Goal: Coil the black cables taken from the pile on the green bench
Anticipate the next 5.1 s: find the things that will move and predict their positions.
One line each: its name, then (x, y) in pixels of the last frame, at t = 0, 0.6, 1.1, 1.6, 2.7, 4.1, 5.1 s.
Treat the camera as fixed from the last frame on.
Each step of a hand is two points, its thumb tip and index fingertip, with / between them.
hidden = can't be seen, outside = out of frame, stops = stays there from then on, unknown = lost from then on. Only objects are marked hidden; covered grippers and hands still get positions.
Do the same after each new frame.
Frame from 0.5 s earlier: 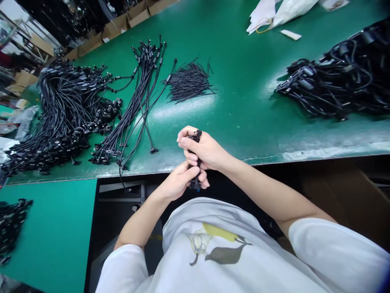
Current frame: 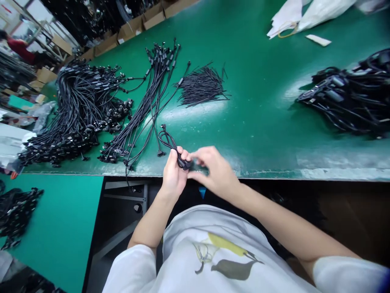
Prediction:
black cable with connectors: (178, 153) (176, 150) (180, 149) (184, 148) (214, 190) (178, 172) (183, 166)
left hand: (175, 147)/(183, 153) (173, 145)/(180, 149) (177, 146)/(185, 149) (182, 144)/(191, 142) (201, 209)/(215, 200) (147, 178)/(159, 188) (178, 166)/(188, 174)
right hand: (188, 165)/(190, 151) (190, 161)/(192, 153) (186, 162)/(187, 152) (198, 162)/(191, 154) (208, 174)/(199, 164) (232, 167)/(227, 162) (192, 158)/(193, 156)

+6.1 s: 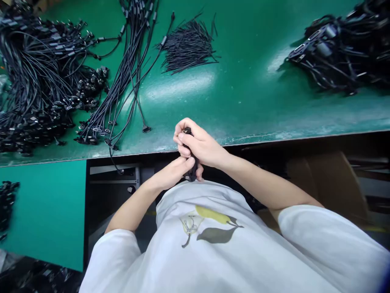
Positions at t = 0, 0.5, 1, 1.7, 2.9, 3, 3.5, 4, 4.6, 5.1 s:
black cable with connectors: (190, 156) (187, 145) (160, 130) (180, 134) (200, 140) (200, 141) (189, 129) (194, 142) (198, 148) (200, 144)
left hand: (196, 157)/(200, 169) (185, 140)/(193, 152) (155, 130)/(170, 130) (176, 132)/(187, 143) (199, 147)/(204, 154) (202, 150)/(203, 158) (196, 136)/(194, 142) (198, 145)/(200, 151) (198, 155)/(200, 155) (203, 142)/(204, 154)
right hand: (178, 134)/(179, 133) (183, 132)/(180, 124) (177, 147)/(169, 144) (179, 124)/(177, 110) (193, 124)/(190, 142) (194, 127)/(194, 146) (194, 120)/(188, 106) (199, 142)/(202, 140) (204, 147)/(205, 147) (205, 140)/(210, 145)

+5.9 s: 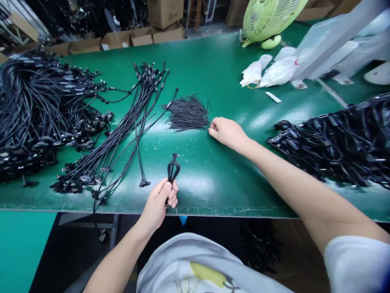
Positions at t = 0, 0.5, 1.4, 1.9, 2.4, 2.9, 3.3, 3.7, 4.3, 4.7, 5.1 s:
black cable with connectors: (172, 177) (175, 186) (197, 210) (191, 195) (195, 191) (188, 208) (190, 197) (171, 192) (182, 185) (198, 173) outside
black twist tie: (210, 125) (217, 135) hidden hidden (194, 198) (188, 207) (191, 203) hidden hidden hidden hidden
left hand: (174, 182)/(177, 191) (176, 193)/(182, 197) (202, 213)/(201, 214) (197, 214)/(204, 201) (183, 217)/(199, 224) (187, 219)/(191, 222) (193, 210)/(196, 194) (168, 181)/(176, 185) (185, 184)/(191, 182) (190, 190)/(192, 175) (130, 174)/(125, 161)
right hand: (212, 129)/(212, 130) (221, 138)/(221, 139) (200, 224)/(190, 213) (195, 205)/(198, 208) (194, 208)/(201, 216) (192, 202)/(200, 212) (191, 206)/(197, 214) (189, 211)/(188, 191) (194, 196)/(185, 186) (206, 186)/(202, 177) outside

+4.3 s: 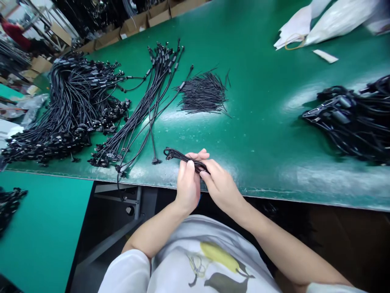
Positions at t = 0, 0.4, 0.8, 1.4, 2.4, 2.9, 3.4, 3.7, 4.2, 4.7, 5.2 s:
black cable with connectors: (188, 160) (207, 151) hidden hidden hidden hidden hidden hidden hidden hidden hidden
black cable with connectors: (155, 118) (155, 118) (155, 118) (155, 118) (150, 122) (160, 102) (180, 170) (183, 157) (184, 168) (189, 162) (194, 174)
left hand: (191, 158)/(196, 156) (196, 164)/(200, 152) (144, 152)/(140, 141) (146, 147)/(144, 138) (128, 154)/(133, 153) (103, 154)/(114, 155) (149, 178)/(158, 163) (144, 178)/(160, 181) (171, 173)/(181, 171) (177, 168)/(190, 184) (208, 194)/(203, 190)
right hand: (201, 171)/(192, 162) (214, 163)/(212, 154) outside (228, 129)/(223, 132) (143, 107)/(145, 113) (213, 43)/(212, 36) (197, 170)/(203, 169) (211, 142)/(216, 138) (206, 206)/(209, 206) (196, 156)/(196, 162) (203, 164)/(194, 170)

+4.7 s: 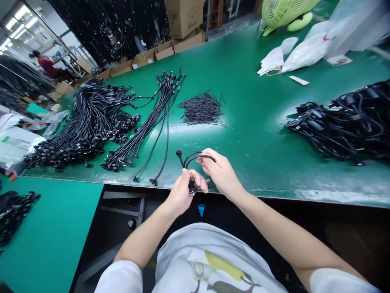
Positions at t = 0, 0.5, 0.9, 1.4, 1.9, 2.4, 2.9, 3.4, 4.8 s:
black cable with connectors: (193, 167) (198, 179) (208, 193) (211, 196) (179, 168) (182, 162) (187, 165) (208, 188) (193, 159)
left hand: (182, 164)/(193, 180) (210, 190)/(206, 189) (206, 192)/(214, 206) (205, 184)/(220, 197) (182, 161)/(186, 167) (183, 160)/(189, 163) (187, 158)/(191, 167) (206, 183)/(204, 194) (190, 152)/(192, 160)
right hand: (198, 157)/(199, 163) (204, 160)/(196, 168) (208, 149)/(196, 165) (197, 155)/(197, 166) (194, 177)/(190, 169) (194, 180)/(185, 177) (204, 177)/(186, 170) (207, 187)/(215, 176) (230, 126)/(233, 129)

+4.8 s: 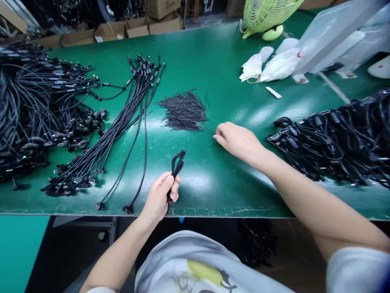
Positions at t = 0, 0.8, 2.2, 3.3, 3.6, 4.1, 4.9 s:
black cable with connectors: (175, 172) (189, 198) (176, 218) (193, 183) (213, 187) outside hidden
black cable with connectors: (138, 128) (138, 128) (138, 128) (138, 128) (138, 128) (138, 128) (134, 159)
black twist tie: (213, 134) hidden (174, 211) hidden hidden hidden hidden
left hand: (176, 175)/(177, 182) (187, 199)/(193, 197) (172, 211)/(188, 211) (189, 195)/(187, 177) (209, 202)/(199, 175) (121, 184)/(112, 170) (78, 286)/(108, 257)
right hand: (216, 137)/(218, 139) (191, 213)/(182, 205) (179, 215)/(188, 224) (195, 200)/(187, 186) (205, 186)/(193, 183) outside (135, 153)/(124, 139)

